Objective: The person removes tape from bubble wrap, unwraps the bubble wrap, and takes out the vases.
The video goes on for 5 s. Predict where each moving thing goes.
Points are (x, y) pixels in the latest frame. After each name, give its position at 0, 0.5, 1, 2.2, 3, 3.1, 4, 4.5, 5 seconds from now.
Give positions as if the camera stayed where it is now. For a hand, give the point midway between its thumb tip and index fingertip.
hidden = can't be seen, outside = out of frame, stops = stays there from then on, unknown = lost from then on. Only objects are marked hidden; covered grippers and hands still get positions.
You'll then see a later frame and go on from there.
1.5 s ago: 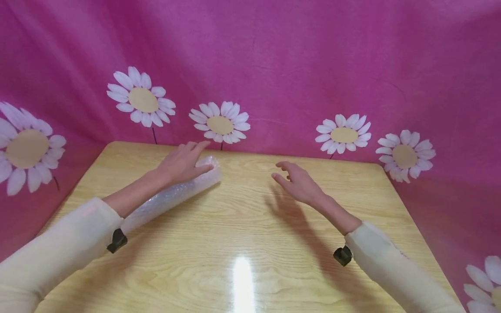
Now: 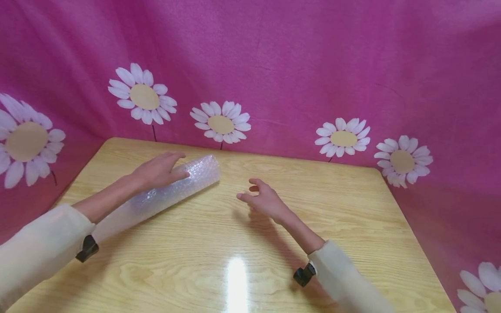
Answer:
bubble-wrapped vase: (159, 195) (159, 195) (159, 195) (158, 197) (157, 197) (156, 197) (154, 197) (158, 201) (165, 203)
left hand: (193, 165) (190, 166) (187, 166) (180, 172) (178, 175) (178, 175) (176, 176) (180, 177) (185, 180)
right hand: (247, 185) (238, 187) (223, 190) (196, 191) (182, 191) (181, 190) (180, 186) (184, 187) (191, 189)

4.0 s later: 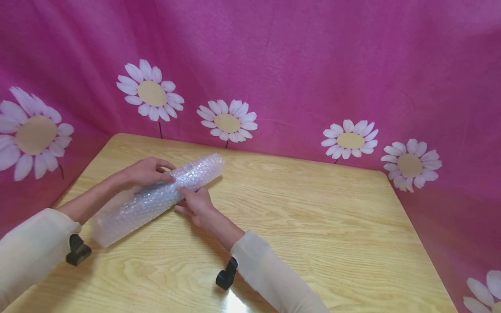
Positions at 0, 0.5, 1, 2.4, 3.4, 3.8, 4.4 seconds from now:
bubble-wrapped vase: (164, 194) (168, 197) (175, 200) (205, 201) (233, 202) (245, 202) (257, 202)
left hand: (182, 174) (185, 175) (191, 178) (216, 181) (239, 183) (248, 184) (258, 184)
right hand: (185, 184) (190, 184) (196, 187) (226, 186) (250, 187) (259, 186) (271, 186)

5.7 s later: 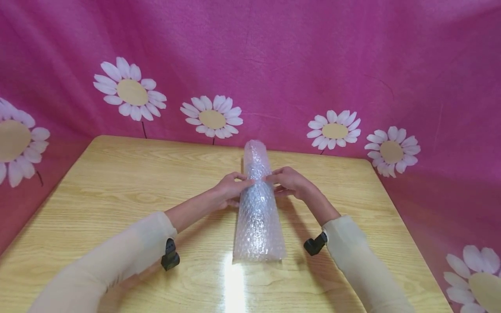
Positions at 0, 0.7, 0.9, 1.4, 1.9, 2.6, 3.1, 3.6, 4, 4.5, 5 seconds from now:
left hand: (254, 179) (251, 181) (252, 179) (256, 177) (261, 182) (263, 188) stops
right hand: (267, 178) (267, 178) (267, 178) (267, 178) (267, 178) (267, 177) (273, 176) (265, 191) (264, 198) stops

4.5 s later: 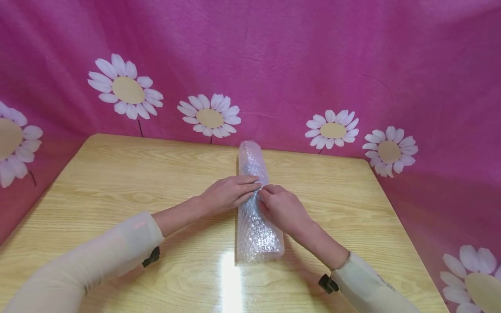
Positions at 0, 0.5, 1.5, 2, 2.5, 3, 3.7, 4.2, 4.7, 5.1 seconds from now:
right hand: (263, 198) (264, 198) (267, 196) (271, 193) (273, 193) (275, 192) (273, 192) (272, 191) (264, 181) (259, 178)

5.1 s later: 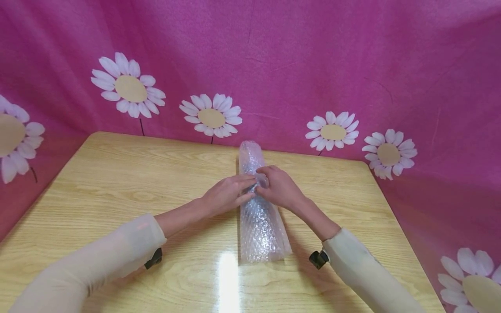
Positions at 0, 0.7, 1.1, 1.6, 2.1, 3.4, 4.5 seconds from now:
right hand: (260, 178) (263, 174) (262, 171) (261, 169) (259, 171) (261, 170) (262, 168)

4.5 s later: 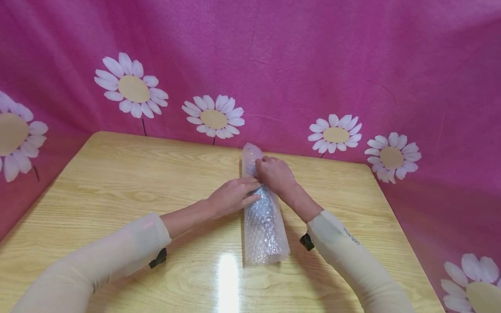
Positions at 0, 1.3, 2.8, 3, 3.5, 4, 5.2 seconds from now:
right hand: (264, 169) (263, 168) (265, 160) (266, 160) (270, 162) (273, 165) (286, 173)

